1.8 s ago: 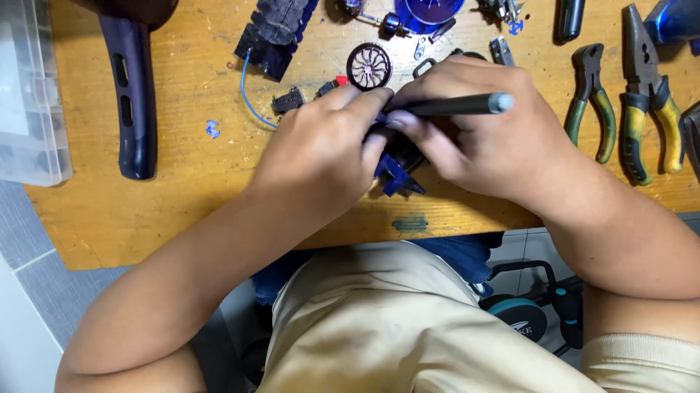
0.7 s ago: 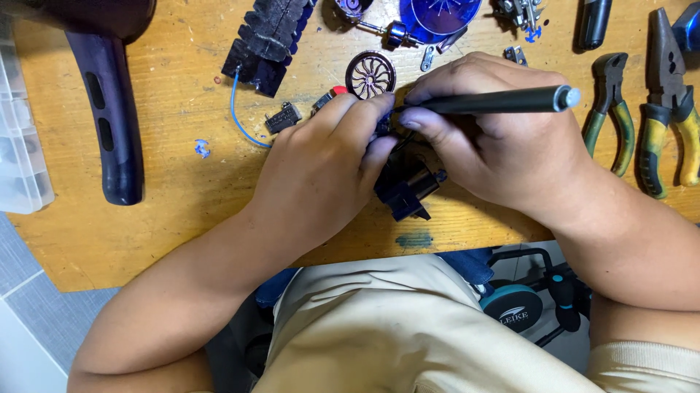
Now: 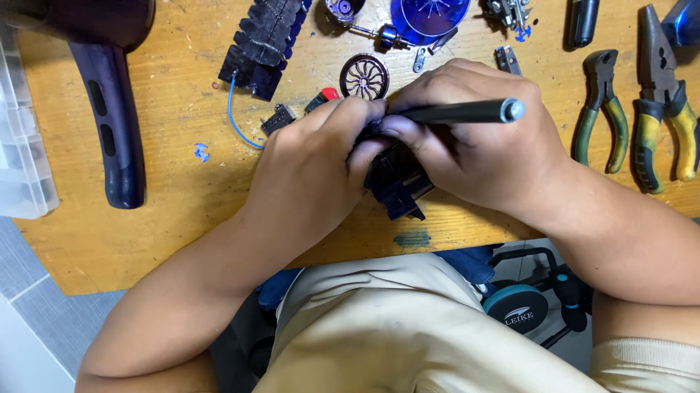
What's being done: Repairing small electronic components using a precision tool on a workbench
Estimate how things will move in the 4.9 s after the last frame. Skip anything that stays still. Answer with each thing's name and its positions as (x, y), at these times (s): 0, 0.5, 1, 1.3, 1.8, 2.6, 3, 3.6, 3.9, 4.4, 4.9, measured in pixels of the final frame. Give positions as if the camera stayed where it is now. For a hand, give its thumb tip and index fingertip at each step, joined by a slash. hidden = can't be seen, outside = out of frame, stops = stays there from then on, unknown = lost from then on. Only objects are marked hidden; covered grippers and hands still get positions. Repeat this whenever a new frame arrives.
grey precision screwdriver: (454, 112) (682, 93) (499, 188) (450, 214) (442, 199) outside (524, 222) (522, 220) (621, 252) (583, 229) (556, 215)
small round motor end cap: (372, 129) (339, 103) (272, 55) (385, 159) (373, 170) (407, 187) (352, 129) (389, 208) (393, 209) (400, 205) (401, 201)
blue hexagonal metal block: (685, 22) (685, 22) (685, 22) (685, 22) (685, 22) outside (456, 179) (409, 176) stops
dark blue finned motor housing: (400, 190) (400, 190) (400, 190) (393, 196) (391, 181) hidden hidden (326, 136) stops
left hand: (375, 142)/(376, 117) (348, 126)/(339, 90) (301, 88)/(266, 31) (380, 185)/(380, 126) (372, 194)/(374, 143) (407, 194)/(410, 171) (369, 157)/(355, 116) (398, 221)/(396, 183) (409, 225)/(399, 185) (412, 220)/(404, 180) (411, 219)/(404, 176)
right hand: (394, 116)/(397, 111) outside unknown

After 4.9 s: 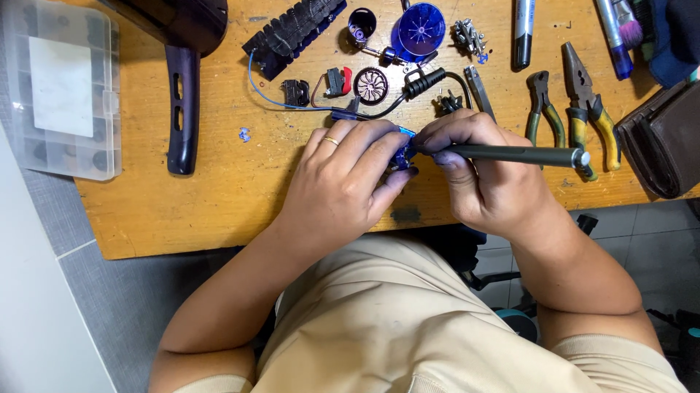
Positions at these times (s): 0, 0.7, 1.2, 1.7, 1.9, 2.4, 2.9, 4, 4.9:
grey precision screwdriver: (503, 154) (496, 164) (491, 162) (519, 147) (511, 161) (506, 179) (471, 201) (455, 175) (450, 160)
left hand: (409, 171)/(404, 137) (404, 172)/(406, 135) (403, 166)/(411, 133) (404, 169)/(404, 137) (404, 168)/(402, 137) (407, 166)/(403, 136) (399, 164)/(404, 140) stops
right hand: (443, 153)/(434, 143) (436, 157)/(432, 148) (434, 155)/(430, 149) (456, 149)/(442, 140) (447, 159)/(437, 149) (443, 168)/(430, 153) (424, 169)/(418, 162) (427, 162)/(418, 162) (419, 155)/(418, 159)

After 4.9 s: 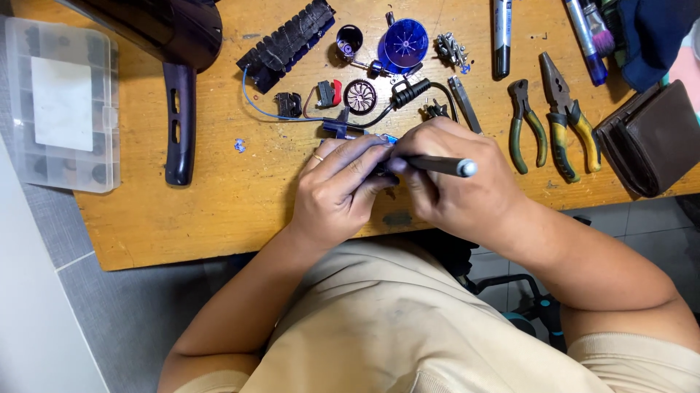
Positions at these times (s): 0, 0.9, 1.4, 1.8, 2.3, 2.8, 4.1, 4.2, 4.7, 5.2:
grey precision screwdriver: (432, 164) (393, 203) (476, 186) (436, 213) (407, 221) (396, 225) (440, 227) (439, 226) (447, 238) (444, 239)
left hand: (385, 172)/(388, 146) (363, 172)/(385, 144) (392, 172)/(391, 145) (382, 164)/(393, 145) (370, 163)/(389, 144) (376, 165)/(388, 144) (386, 184)/(363, 158) (386, 186)/(362, 158) (393, 194)/(365, 178) (392, 192)/(365, 181)
right hand: (402, 160)/(402, 164) (403, 167)/(394, 166) (416, 173)/(409, 164) (405, 176)/(397, 164) (401, 179)/(389, 166) (400, 177)/(390, 166) (407, 212)/(410, 194) (411, 221)/(410, 195) (423, 235)/(430, 213) (418, 229)/(426, 216)

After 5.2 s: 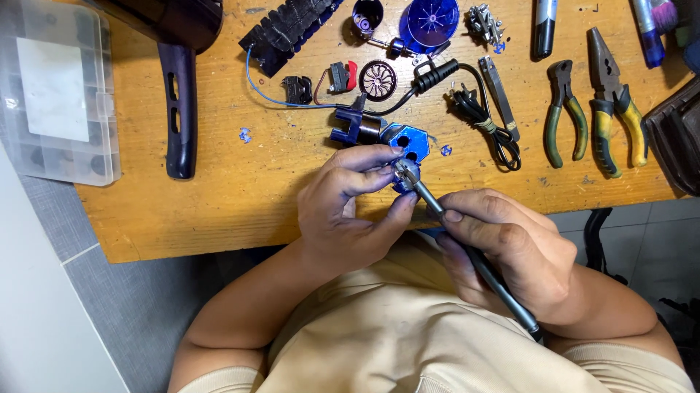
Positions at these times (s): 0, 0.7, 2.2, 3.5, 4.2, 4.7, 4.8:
grey precision screwdriver: (472, 253) (473, 258) (488, 183) (470, 140) (471, 124) (468, 126) (466, 138)
yellow-handled long-nose pliers: (611, 98) (611, 98) (611, 98) (617, 100) outside outside (633, 119)
left hand: (413, 195)/(383, 184) (411, 202)/(387, 187) (408, 174)/(398, 148) (415, 160)/(425, 144) (419, 157)/(427, 143) (417, 159)/(426, 149) (418, 159)/(425, 150)
right hand: (442, 239)/(452, 225) (443, 244)/(455, 228) (443, 176)/(443, 161) (596, 139)/(646, 105) outside outside (635, 167)/(699, 50)

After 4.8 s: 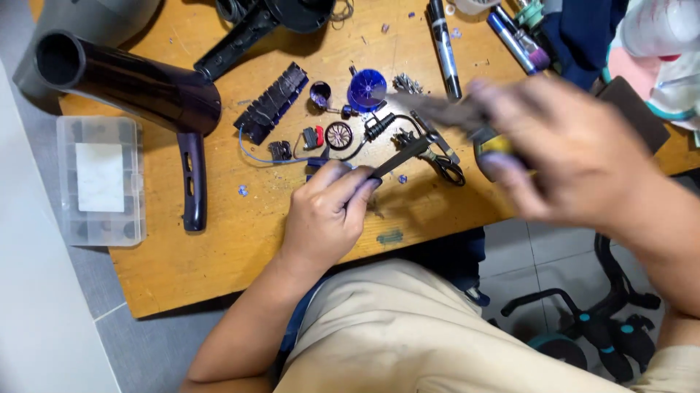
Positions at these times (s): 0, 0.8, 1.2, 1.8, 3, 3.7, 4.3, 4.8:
grey precision screwdriver: (400, 158) (403, 147) (405, 150) (403, 153) (322, 105) (383, 96) (412, 78) (430, 69)
small round motor end cap: hidden hidden hidden hidden (342, 188) (362, 163) (362, 156) (356, 148)
yellow-handled long-nose pliers: (476, 120) (606, 67) (567, 88) (453, 122) (504, 93) (463, 86) stops
left hand: (369, 179)/(373, 172) (368, 177)/(372, 170) (367, 177)/(370, 172) (367, 177)/(371, 172) (342, 167)/(351, 171) (356, 145)/(367, 135) (362, 169)/(366, 136) (360, 161)/(357, 127)
right hand: (503, 152)/(498, 75) (539, 124)/(536, 42) (515, 141)/(508, 104) (493, 150)/(481, 81) (507, 116)/(516, 72) (377, 91)/(376, 93) (401, 82)/(403, 84) (422, 70)/(425, 69)

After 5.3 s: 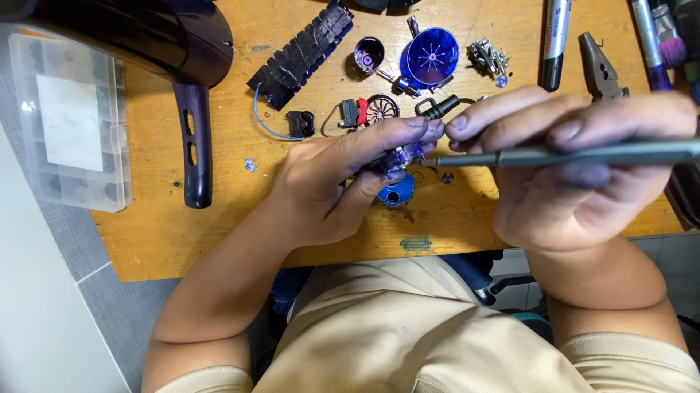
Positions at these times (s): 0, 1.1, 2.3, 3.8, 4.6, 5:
grey precision screwdriver: (569, 156) (555, 190) (504, 92) (503, 177) (437, 205) (422, 197)
small round motor end cap: (402, 157) (407, 160) (400, 169) (367, 146) (366, 169) (353, 147)
left hand: (381, 167)/(409, 126) (382, 169)/(416, 136) (369, 171)/(414, 140) (363, 172)/(407, 140) (381, 192)/(396, 159) (360, 161)/(391, 108)
right hand: (586, 169)/(585, 137) (507, 206)/(559, 171) (487, 83)/(488, 96) (503, 183)/(485, 155) (469, 234)/(438, 202) (412, 199)/(409, 175)

